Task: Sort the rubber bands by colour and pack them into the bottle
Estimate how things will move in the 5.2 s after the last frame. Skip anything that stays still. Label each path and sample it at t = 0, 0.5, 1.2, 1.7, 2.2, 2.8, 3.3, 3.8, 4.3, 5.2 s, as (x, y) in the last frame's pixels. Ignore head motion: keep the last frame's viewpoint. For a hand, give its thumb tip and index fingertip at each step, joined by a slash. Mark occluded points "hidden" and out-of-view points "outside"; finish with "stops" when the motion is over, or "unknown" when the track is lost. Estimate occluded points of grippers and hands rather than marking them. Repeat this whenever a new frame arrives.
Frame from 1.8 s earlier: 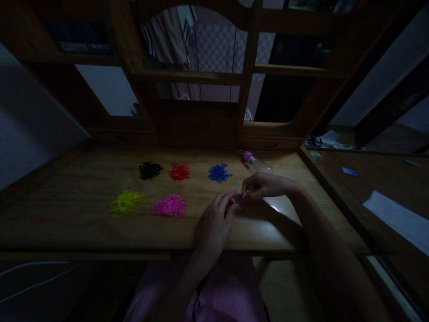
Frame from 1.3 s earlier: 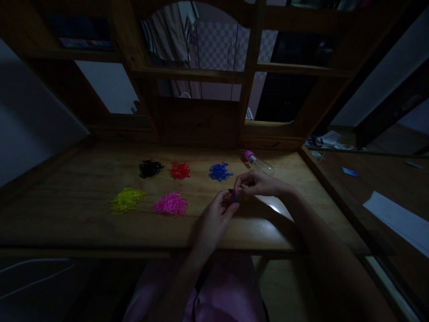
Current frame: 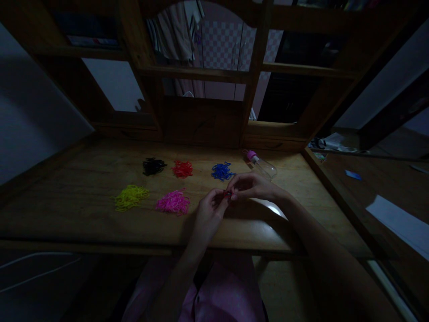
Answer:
blue rubber band: hidden (231, 202) (220, 172) hidden hidden hidden hidden hidden hidden hidden
red rubber band: (229, 192) (233, 180) (235, 175) (235, 179) (192, 166) hidden hidden hidden hidden hidden
black rubber band: hidden (234, 176) (236, 170) (232, 175) (228, 179) (232, 176) (234, 173) (235, 170) (241, 164) (229, 175)
left hand: (233, 197)/(231, 195) (231, 204)/(231, 204) (226, 177)/(230, 175) (235, 182)/(235, 182) (195, 166)/(195, 168) (226, 200)/(231, 198) (224, 200)/(234, 195) (231, 198)/(236, 200) unknown
right hand: (235, 199)/(229, 192) (236, 182)/(235, 182) (238, 173)/(237, 173) (235, 181)/(235, 178) (232, 187)/(227, 179) (236, 181)/(233, 176) (237, 178)/(231, 169) (238, 174)/(234, 168) (243, 168)/(242, 163) (233, 179)/(230, 174)

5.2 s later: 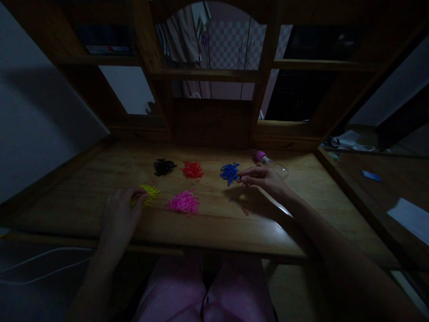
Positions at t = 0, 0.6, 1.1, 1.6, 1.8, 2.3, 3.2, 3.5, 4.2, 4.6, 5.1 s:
black rubber band: (239, 176) (237, 190) hidden hidden hidden hidden hidden hidden hidden hidden hidden
left hand: (146, 195)/(144, 193) (236, 196)/(234, 188) unknown
right hand: (243, 180)/(240, 175) (240, 194)/(236, 182) (242, 182)/(237, 175) (250, 171)/(245, 172) (254, 168)/(250, 171) (256, 167)/(251, 171) (257, 165)/(253, 170) (256, 166)/(251, 172) (242, 180)/(238, 164) (251, 176)/(244, 175) (251, 173)/(242, 173)

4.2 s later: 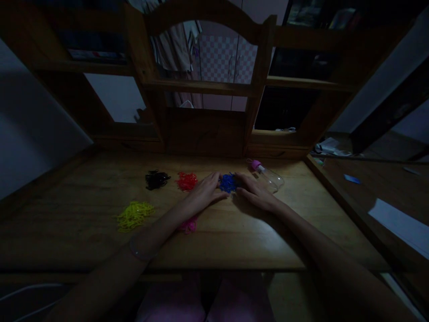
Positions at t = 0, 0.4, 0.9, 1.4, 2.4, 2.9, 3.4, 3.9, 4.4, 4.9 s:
left hand: (230, 194)/(225, 184) (228, 197)/(238, 199) (222, 190)/(230, 190) (217, 190)/(222, 195) (224, 191)/(227, 196) (221, 188)/(223, 193) (219, 186)/(223, 188) (220, 186)/(224, 190) (220, 188)/(222, 194) (219, 192)/(220, 200)
right hand: (240, 190)/(235, 174) (249, 186)/(241, 186) (249, 184)/(240, 184) (245, 190)/(238, 193) (244, 195)/(237, 195) (244, 190)/(238, 190) (247, 187)/(241, 188) (247, 186)/(242, 185) stops

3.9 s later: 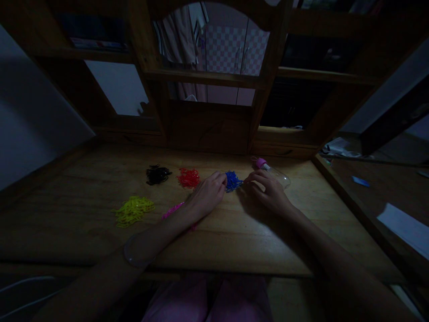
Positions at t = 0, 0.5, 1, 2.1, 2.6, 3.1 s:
left hand: (222, 184)/(226, 188) (223, 186)/(225, 192) (221, 190)/(222, 199) stops

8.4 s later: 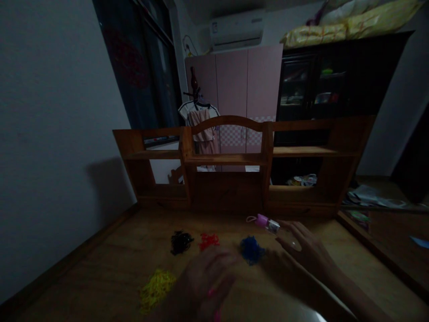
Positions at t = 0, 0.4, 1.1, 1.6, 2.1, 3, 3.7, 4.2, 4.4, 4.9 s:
clear plastic bottle: (285, 234) (267, 258) (263, 267) (257, 282) (265, 258) (263, 265) stops
pink bottle cap with loop: (262, 221) (242, 250) (240, 259) (233, 274) (240, 246) (237, 258) stops
left hand: (232, 290)/(246, 269) (235, 259)/(243, 245) (238, 266)/(244, 250) (234, 264)/(233, 274) (238, 258)/(240, 238) (234, 254)/(237, 253) (241, 273)/(241, 244) (241, 274)/(243, 244) (237, 270)/(244, 253) (242, 271)/(242, 251)
right hand: (282, 240)/(278, 225) (269, 268)/(258, 247) (264, 282)/(255, 259) (256, 300)/(251, 276) (261, 268)/(258, 248) (263, 277)/(257, 254) stops

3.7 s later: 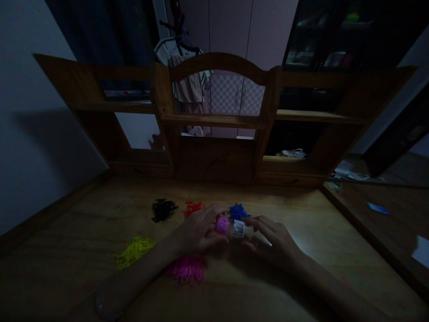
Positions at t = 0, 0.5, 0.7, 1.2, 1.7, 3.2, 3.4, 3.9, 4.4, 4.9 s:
clear plastic bottle: (250, 233) (249, 233) (250, 232) (249, 231) (257, 215) (268, 218) (267, 220) (262, 220) (259, 217) (260, 217)
pink bottle cap with loop: (222, 226) (220, 226) (221, 227) (221, 226) (218, 213) (226, 190) stops
bunch of blue rubber bands: (238, 212) (238, 212) (238, 212) (238, 212) (238, 212) (244, 221) (243, 220) (242, 219) (240, 214) (241, 214)
left hand: (226, 240)/(229, 213) (227, 241)/(231, 213) (222, 236)/(231, 221) (227, 238)/(228, 219) (220, 220)/(224, 205) (242, 229)/(246, 213) (237, 227)/(241, 209) (236, 222)/(241, 213) (237, 213)/(234, 212) (233, 209)/(235, 208)
right hand: (248, 242)/(244, 223) (247, 243)/(243, 222) (248, 242)/(245, 221) (247, 242)/(244, 222) (261, 225)/(257, 207) (273, 227)/(268, 215) (271, 227)/(266, 214) (263, 228)/(259, 216) stops

